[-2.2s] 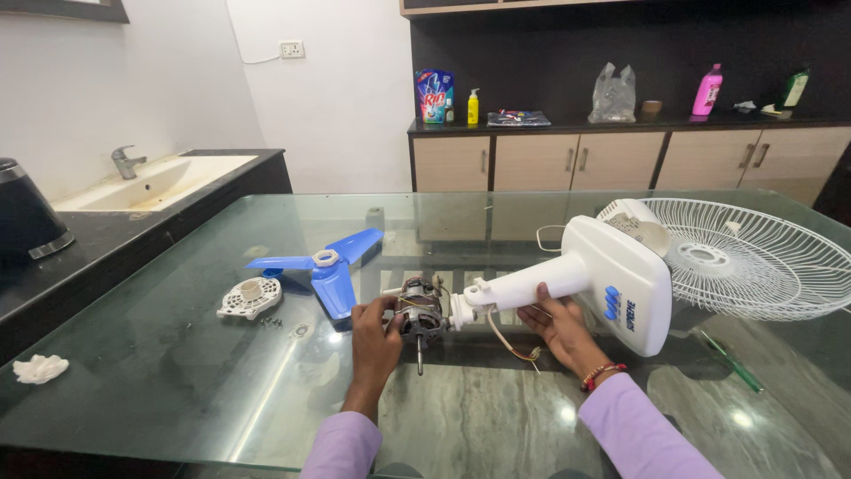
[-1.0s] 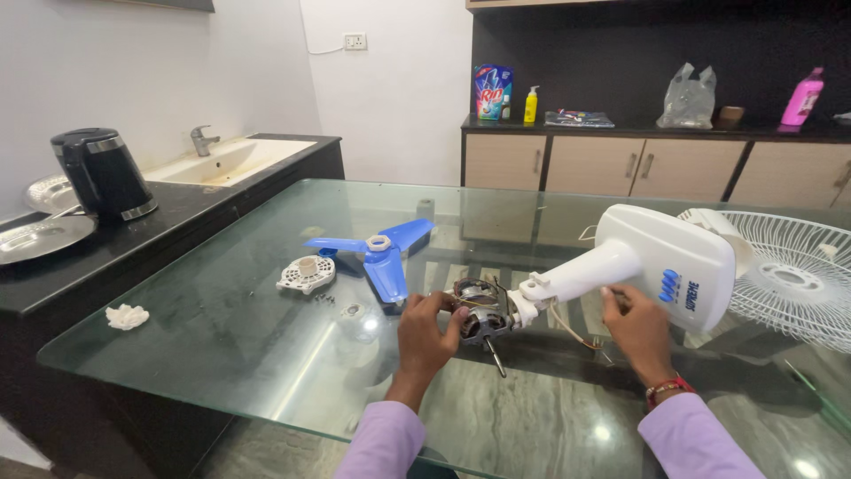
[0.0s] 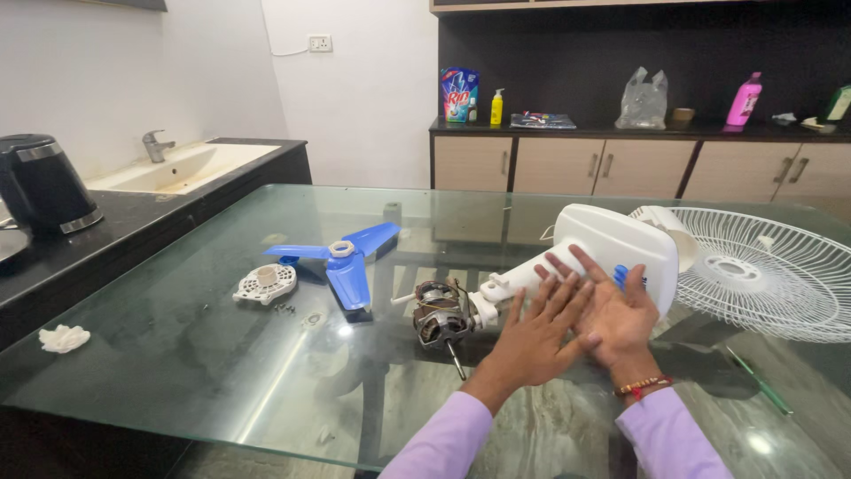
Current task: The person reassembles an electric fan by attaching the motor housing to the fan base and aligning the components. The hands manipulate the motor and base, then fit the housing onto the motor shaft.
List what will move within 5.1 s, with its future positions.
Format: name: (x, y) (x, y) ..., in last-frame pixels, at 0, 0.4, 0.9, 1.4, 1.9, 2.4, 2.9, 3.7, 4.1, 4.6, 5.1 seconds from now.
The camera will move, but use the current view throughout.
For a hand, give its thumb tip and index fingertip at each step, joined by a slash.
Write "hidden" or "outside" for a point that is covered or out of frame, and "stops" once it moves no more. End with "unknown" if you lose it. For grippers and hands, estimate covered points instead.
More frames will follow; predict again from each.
white plastic motor housing: (666, 232) (666, 232) (666, 232) (600, 212) (585, 208) (621, 220) (648, 196) (702, 152) (602, 182) (487, 260) (480, 299)
left hand: (590, 341)/(587, 286) (521, 320)/(521, 270) (494, 305)/(480, 265) (465, 310)/(440, 266) (456, 327)/(423, 276) (443, 315)/(412, 273) (418, 291)/(398, 259) (419, 275)/(402, 246) (410, 285)/(386, 262) (420, 295)/(371, 257) (461, 371)/(417, 275)
right hand: (647, 260)/(566, 249) (659, 270)/(649, 269) (733, 221)/(720, 227) (629, 245)/(646, 217) (610, 230)/(611, 209) (655, 232)/(651, 227) (677, 219)/(677, 223) (730, 198)/(730, 192) (638, 217)/(642, 203) (543, 249)/(538, 237) (514, 269)/(511, 257)

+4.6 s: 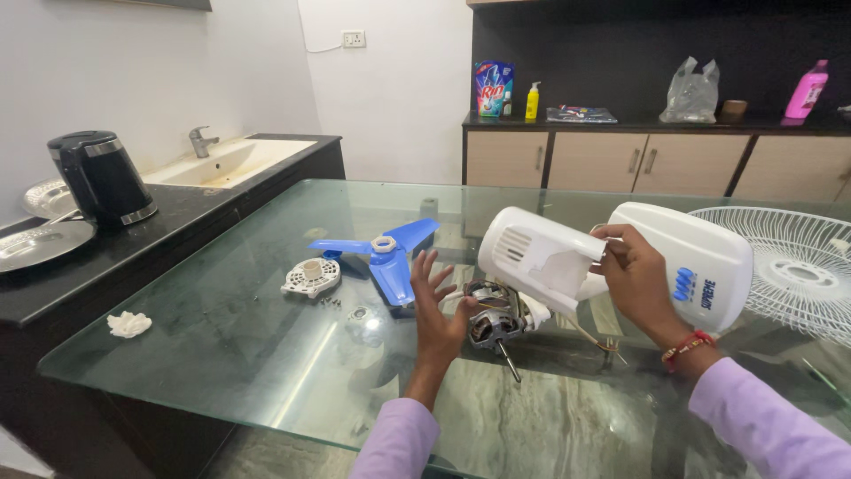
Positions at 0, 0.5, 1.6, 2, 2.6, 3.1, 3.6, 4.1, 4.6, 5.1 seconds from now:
white plastic motor housing: (541, 259) (537, 300) (443, 251) (440, 254) (405, 264) (442, 271) (429, 287) (477, 289) (513, 271) (452, 273)
left hand: (473, 293)/(423, 255) (518, 371)/(474, 274) (439, 288)/(393, 264) (412, 282)/(406, 270) (364, 283)/(422, 266) (377, 279)/(419, 273) (361, 281)/(397, 258) (415, 291)/(431, 268) (466, 300)/(450, 259) (405, 275)/(422, 260)
right hand: (599, 250)/(593, 237) (568, 269)/(565, 257) (610, 293)/(607, 287) (584, 304)/(584, 295) (586, 303)/(583, 293) (586, 304)/(584, 294) (562, 313)/(568, 289) (510, 354)/(512, 327) (541, 335)/(541, 322) (552, 320)/(557, 296)

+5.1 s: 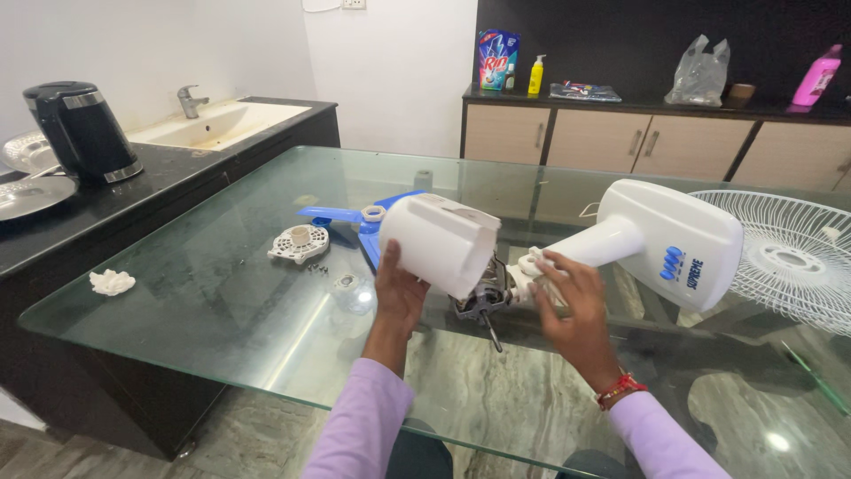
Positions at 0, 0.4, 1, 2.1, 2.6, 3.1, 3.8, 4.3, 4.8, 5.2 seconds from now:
white fan base with stem and motor: (600, 243) (600, 243) (594, 245) (600, 241) (611, 239) (620, 236) (622, 236) stops
white plastic motor housing: (437, 243) (384, 240) (388, 242) (397, 247) (404, 250) (415, 252) (424, 257) (422, 256) (433, 253) (433, 253)
left hand: (389, 243)/(408, 230) (334, 258)/(368, 247) (338, 258)/(369, 245) (350, 252)/(374, 249) (364, 247)/(376, 247) (378, 246)/(384, 252) (388, 245)/(391, 251) (384, 245)/(391, 250) (391, 245)/(408, 250) (399, 246)/(394, 253)
right hand: (534, 291)/(540, 267) (548, 293)/(535, 296) (530, 270)/(510, 279) (539, 272)/(528, 277) (554, 263)/(536, 268) (559, 262)/(541, 267) (561, 262)/(542, 267) (563, 258)/(543, 262) stops

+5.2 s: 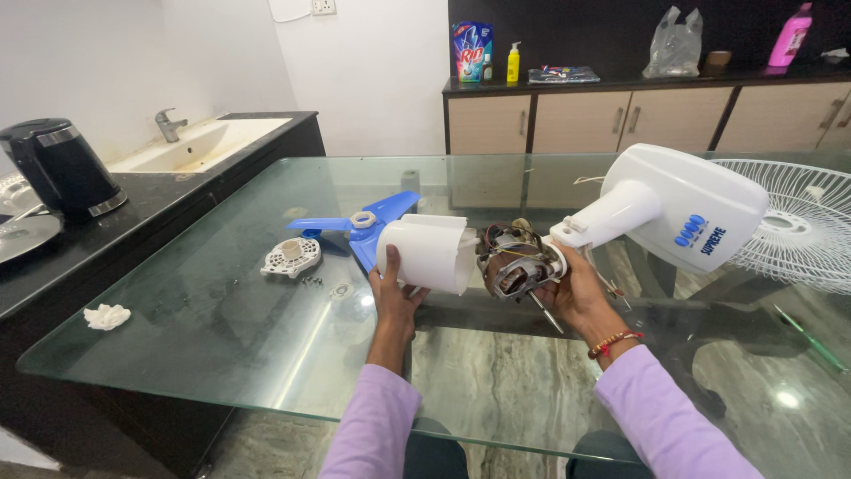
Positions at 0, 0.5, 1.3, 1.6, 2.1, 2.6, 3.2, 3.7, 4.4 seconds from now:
white fan base with stem and motor: (614, 213) (602, 213) (591, 213) (587, 216) stops
white plastic motor housing: (425, 253) (431, 253) (448, 263) (451, 263) (453, 264) (452, 266) (455, 269) (458, 273) (462, 276)
left hand: (390, 249)/(388, 256) (386, 248)/(408, 257) (411, 247)/(412, 257) (412, 246)/(414, 257) (420, 248)/(419, 253) (423, 248)/(423, 250) (425, 248)/(427, 251) (430, 250)/(430, 258) (434, 251)/(434, 262)
right hand: (558, 243)/(542, 249) (550, 245)/(533, 253) (541, 251)/(522, 259) (537, 255)/(518, 263) (535, 256)/(517, 262) (532, 256)/(517, 264) (530, 259)/(516, 264) (528, 259)/(517, 262) (526, 261)/(519, 274)

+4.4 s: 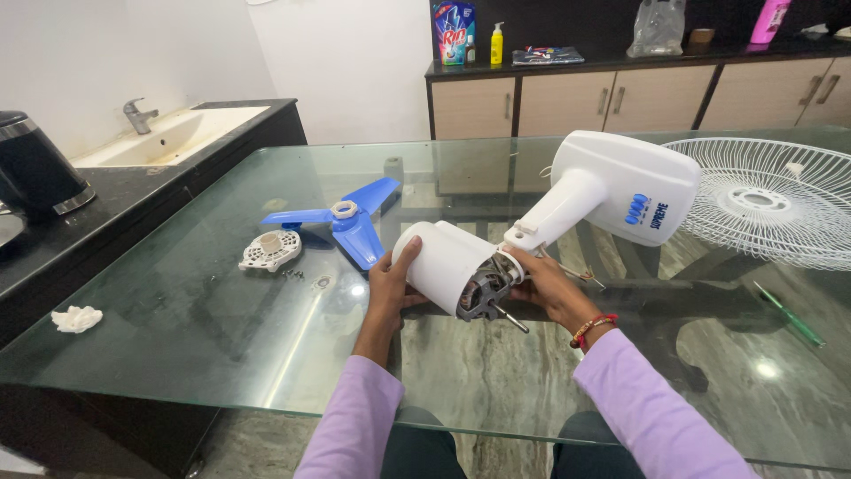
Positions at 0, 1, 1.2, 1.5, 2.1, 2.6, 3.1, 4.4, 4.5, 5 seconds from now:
white fan base with stem and motor: (565, 202) (568, 195) (567, 190) (583, 166) (577, 173) (580, 173) (580, 176) stops
left hand: (416, 241)/(416, 252) (422, 245)/(424, 247) (418, 244)/(421, 248) (415, 251)/(417, 237) (404, 246)/(409, 235) (407, 246)/(406, 230) (405, 247)/(402, 224) (406, 241)/(403, 225) (405, 241)/(402, 224) (403, 238)/(384, 220)

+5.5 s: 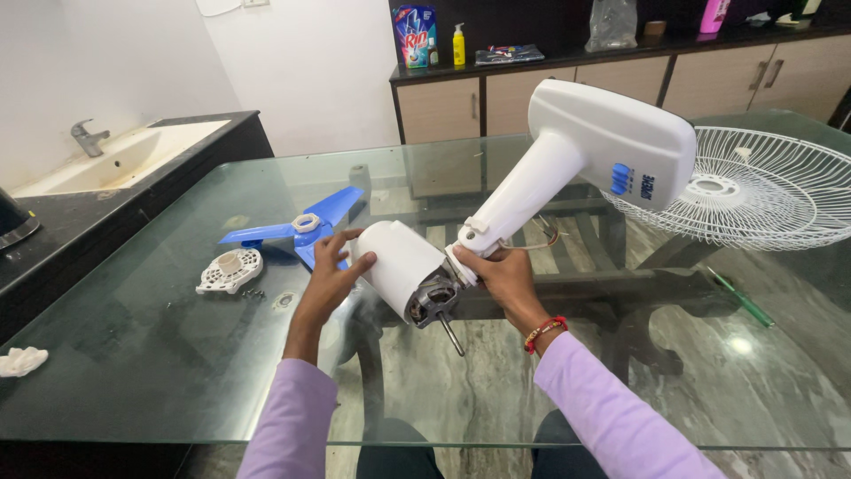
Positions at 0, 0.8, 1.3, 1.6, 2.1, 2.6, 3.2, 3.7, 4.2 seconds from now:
white fan base with stem and motor: (537, 177) (537, 185) (532, 184) (536, 186) (535, 189) (539, 183) (539, 201) (534, 201) (532, 202)
white plastic motor housing: (400, 267) (403, 276) (403, 278) (410, 274) (414, 274) (420, 274) (422, 270) (424, 271) (428, 275)
left hand: (375, 255)/(363, 230) (385, 302)/(441, 248) (392, 302)/(444, 249) (397, 301)/(438, 217) (404, 299)/(436, 231) (412, 305)/(436, 238) (382, 235)/(384, 247) (375, 252)/(383, 239) (386, 260)/(390, 242)
right hand: (458, 252)/(465, 261) (462, 249)/(468, 266) (460, 249)/(466, 264) (464, 245)/(466, 256) (469, 248)/(472, 259) (467, 245)/(470, 254) (471, 249)/(476, 263) (474, 247)/(480, 259) (477, 246)/(483, 251)

